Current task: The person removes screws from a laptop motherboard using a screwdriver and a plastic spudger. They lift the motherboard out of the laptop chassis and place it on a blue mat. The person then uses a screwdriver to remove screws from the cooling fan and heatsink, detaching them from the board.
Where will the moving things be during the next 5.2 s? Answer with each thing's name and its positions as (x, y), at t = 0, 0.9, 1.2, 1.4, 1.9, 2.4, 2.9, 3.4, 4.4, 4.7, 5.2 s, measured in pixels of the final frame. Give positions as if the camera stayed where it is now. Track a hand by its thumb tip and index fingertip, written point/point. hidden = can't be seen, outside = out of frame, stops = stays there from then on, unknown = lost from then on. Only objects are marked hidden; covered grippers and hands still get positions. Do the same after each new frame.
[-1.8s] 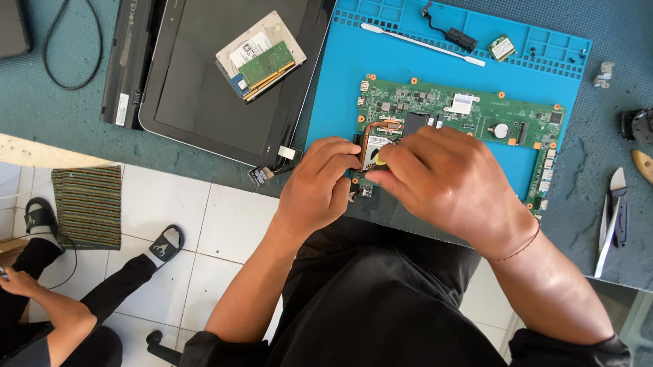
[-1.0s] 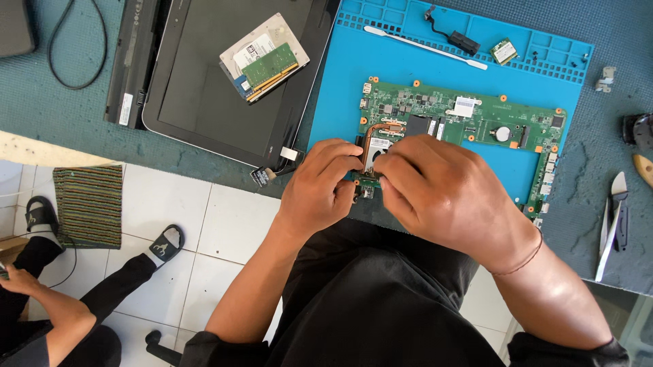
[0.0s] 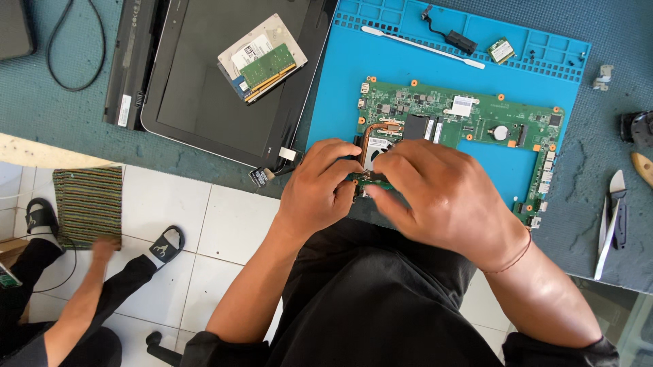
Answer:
black and red screwdriver: hidden hidden hidden hidden (437, 170) (470, 191) (553, 219) (595, 216) (471, 120) (470, 118) (467, 201)
left hand: (342, 170)/(356, 169) (344, 170)/(356, 170) (345, 169)/(357, 169) (343, 170)/(357, 169) (348, 175)/(360, 166) (405, 206)/(402, 194) (459, 208)/(463, 205) (465, 193)/(470, 194) (386, 175)/(378, 129) (381, 175)/(372, 130) (354, 178)/(377, 130)
right hand: (370, 184)/(381, 169) (375, 172)/(394, 171) (374, 175)/(391, 169) (370, 189)/(385, 167) (415, 165)/(424, 163) (486, 183)/(498, 183) (572, 216)/(603, 216) (625, 215)/(639, 224) (470, 127)/(530, 94) (477, 117)/(524, 79) (464, 194)/(480, 160)

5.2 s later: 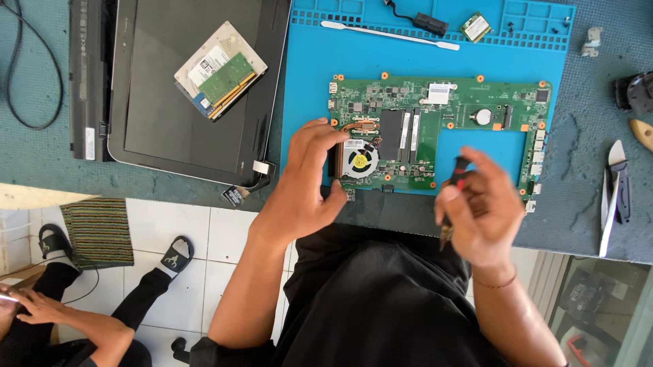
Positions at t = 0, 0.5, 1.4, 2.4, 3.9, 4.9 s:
black and red screwdriver: (453, 196) (443, 204) (440, 197) (428, 123) (391, 136) (393, 134)
left hand: (334, 184)/(349, 134) (337, 176)/(353, 154) (381, 144)/(375, 135) (376, 135)/(376, 134) stops
right hand: (450, 188)/(463, 151) (440, 198)/(450, 166) (440, 193)/(448, 161) (418, 129)/(453, 93) (397, 135)/(389, 118) (383, 139)/(393, 117)

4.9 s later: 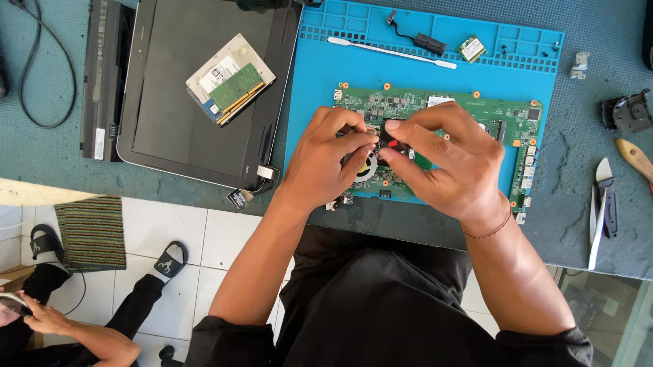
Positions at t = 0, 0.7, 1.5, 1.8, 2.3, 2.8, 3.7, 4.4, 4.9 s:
black and red screwdriver: (392, 142) (397, 142) (393, 141) (397, 142) (397, 142) (404, 141) (520, 156) (599, 199) (549, 174)
left hand: (373, 146)/(375, 140) (372, 146)/(375, 140) (372, 146)/(374, 141) (372, 146)/(375, 140) (372, 147)/(375, 139) (374, 147)/(376, 141) (383, 154)/(388, 139) (467, 199)/(467, 202) (446, 190)/(448, 195)
right hand: (382, 147)/(392, 126) (393, 139)/(400, 112) (382, 146)/(393, 119) (388, 141)/(396, 115) (382, 148)/(401, 117) (390, 144)/(409, 114) (554, 156)/(587, 119) (637, 201)/outside (547, 178)/(575, 156)

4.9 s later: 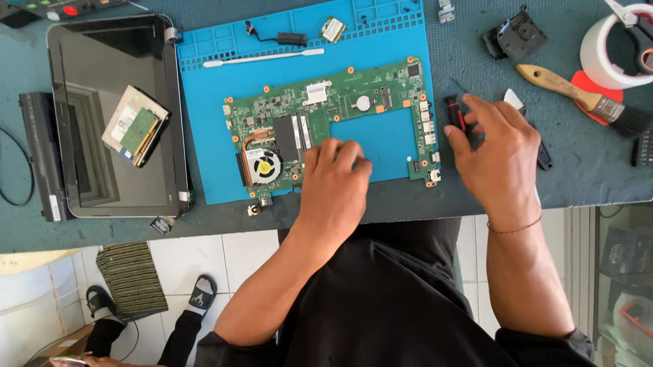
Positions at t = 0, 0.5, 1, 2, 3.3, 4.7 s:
silver cooling fan with yellow sticker: (264, 167) (264, 167) (264, 167) (264, 167) (258, 168) (266, 181)
left hand: (355, 169)/(358, 173) (355, 147)/(351, 157) (268, 69)/(250, 76) (211, 138)/(218, 121) (264, 182)/(238, 165) (277, 190)/(251, 184)
right hand: (450, 129)/(463, 101) (371, 155)/(364, 151) (278, 68)/(279, 79) (266, 112)/(260, 105) (464, 141)/(476, 121) (450, 136)/(466, 123)

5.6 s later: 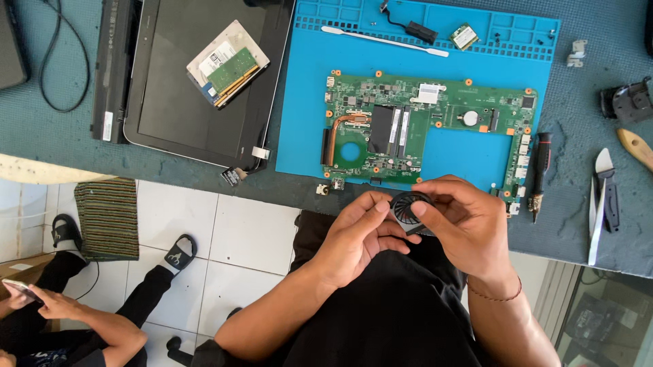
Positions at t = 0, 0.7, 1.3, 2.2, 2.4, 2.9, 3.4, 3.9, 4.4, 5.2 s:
black and red screwdriver: (540, 175) (540, 175) (540, 175) (540, 175) (540, 175) (540, 175) (540, 175) (540, 175) (538, 172) (472, 107)
silver cooling fan with yellow sticker: (410, 211) (450, 215) (468, 217) (472, 206) (447, 135) (369, 15) (352, 3) stops
left hand: (383, 206)/(394, 204) (435, 224)/(434, 205) (453, 232)/(450, 201) (473, 237)/(481, 178) (434, 166)/(426, 100) (355, 85)/(349, 63) (348, 82)/(344, 64) (469, 172)/(458, 161) (520, 250)/(511, 233) (352, 187)/(337, 140)
right hand: (419, 204)/(419, 186) (459, 218)/(470, 204) (477, 218)/(483, 194) (473, 224)/(480, 210) (447, 158)/(458, 133) (370, 40)/(375, 7) (368, 17)/outside (536, 179)/(545, 179) (534, 195)/(549, 186) (442, 142)/(450, 116)

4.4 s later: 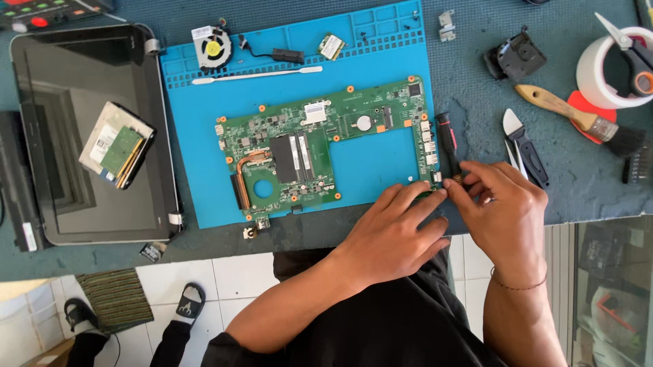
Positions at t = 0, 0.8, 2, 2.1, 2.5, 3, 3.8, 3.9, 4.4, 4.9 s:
black and red screwdriver: (450, 153) (345, 125) (288, 133) (290, 135) (287, 141) (280, 141) (266, 145) (264, 151) (265, 148) (259, 157)
left hand: (446, 241)/(434, 226) (261, 232)/(232, 192) (239, 205)/(236, 170) (241, 182)/(240, 162) (233, 165)/(234, 155) (219, 169)/(231, 156) (222, 171)/(231, 161) (222, 172)/(232, 162) (236, 174)/(237, 158) (237, 170)/(238, 158)
right hand: (451, 178)/(459, 167) (315, 172)/(318, 143) (258, 155)/(259, 129) (261, 156)/(260, 130) (266, 156)/(258, 133) (254, 158)/(252, 137) (242, 155)/(226, 118) (239, 158)/(219, 126) (250, 156)/(236, 124) (243, 165)/(233, 145)

